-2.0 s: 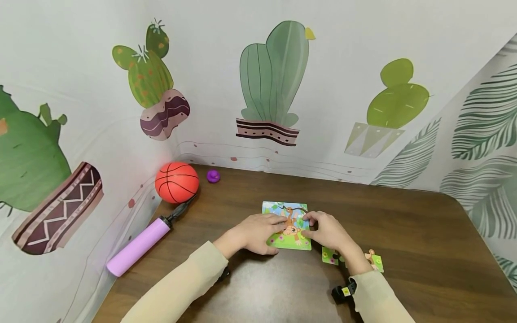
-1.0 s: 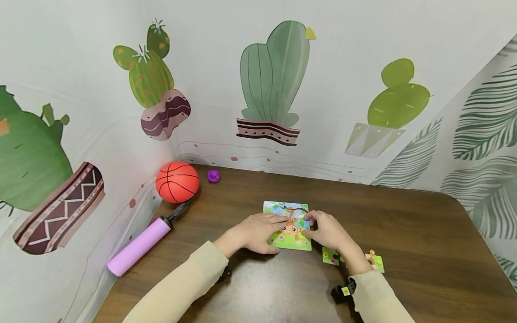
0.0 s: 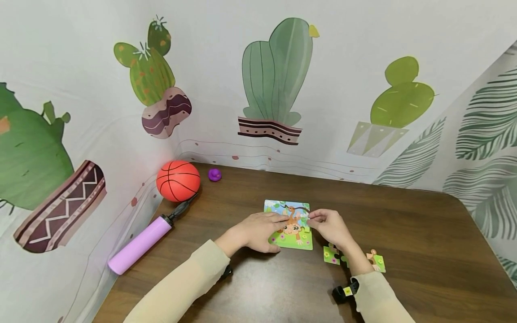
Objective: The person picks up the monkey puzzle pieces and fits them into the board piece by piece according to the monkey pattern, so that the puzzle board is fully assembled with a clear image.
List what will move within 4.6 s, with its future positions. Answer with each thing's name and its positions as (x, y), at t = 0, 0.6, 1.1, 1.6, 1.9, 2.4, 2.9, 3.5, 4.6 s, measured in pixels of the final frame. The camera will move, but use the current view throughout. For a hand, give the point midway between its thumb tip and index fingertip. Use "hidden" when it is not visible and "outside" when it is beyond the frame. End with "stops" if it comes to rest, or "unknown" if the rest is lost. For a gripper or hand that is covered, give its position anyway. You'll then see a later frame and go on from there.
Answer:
right hand: (309, 221) (307, 221) (306, 221) (306, 226) (305, 225) (306, 225) (307, 226) (330, 243) (334, 257)

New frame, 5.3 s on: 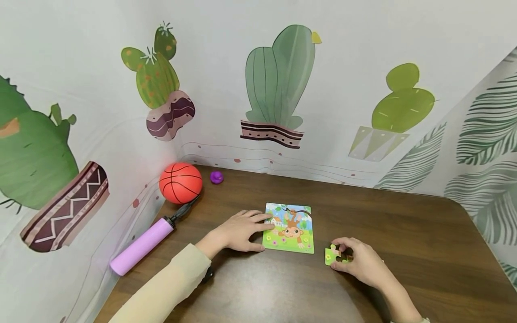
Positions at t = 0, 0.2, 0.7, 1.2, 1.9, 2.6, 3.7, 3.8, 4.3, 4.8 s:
green corner puzzle piece with flowers: (333, 257) (332, 257) (319, 249) (287, 240) (273, 238) stops
right hand: (332, 256) (332, 254) (324, 246) (294, 235) (280, 234) (277, 240) (276, 243) (277, 243) (278, 240) (285, 237)

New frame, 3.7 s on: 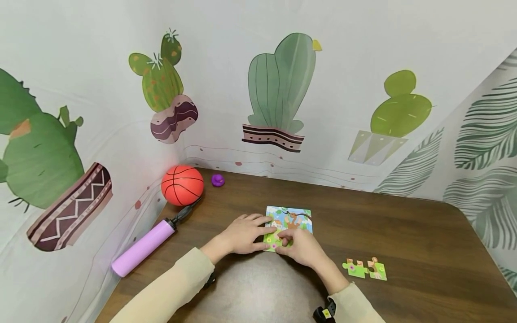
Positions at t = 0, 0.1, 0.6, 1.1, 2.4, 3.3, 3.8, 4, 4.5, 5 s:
green edge puzzle piece with part of monkey face: (356, 269) (356, 269) (356, 269) (356, 269) (356, 269) (356, 271) (355, 271) (355, 270) (356, 269) (342, 259)
right hand: (277, 245) (277, 246) (278, 242) (285, 239) (359, 273) (356, 276) (358, 276) (358, 276) (358, 272) (347, 256)

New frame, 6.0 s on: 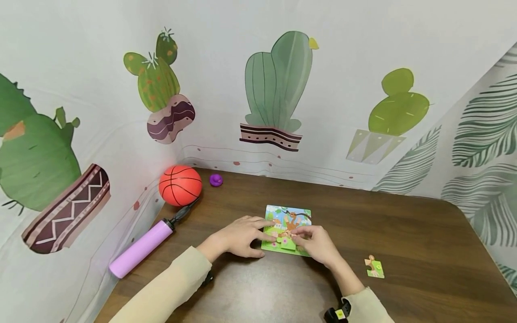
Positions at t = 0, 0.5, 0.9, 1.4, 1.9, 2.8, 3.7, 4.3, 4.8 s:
left hand: (272, 249) (271, 250) (271, 251) (274, 252) (279, 256) (280, 257) (289, 250) (290, 248) (291, 246)
right hand: (292, 238) (290, 238) (292, 239) (296, 245) (296, 245) (323, 241) (373, 267) (374, 270) (376, 270)

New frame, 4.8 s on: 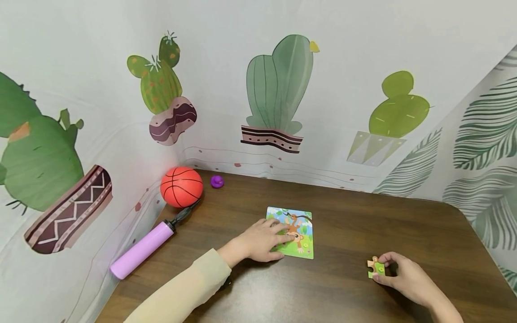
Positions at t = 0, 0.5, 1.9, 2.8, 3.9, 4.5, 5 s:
green corner puzzle piece with monkey arm: (376, 268) (374, 268) (303, 245) stops
right hand: (377, 272) (379, 267) (310, 240) (305, 248) stops

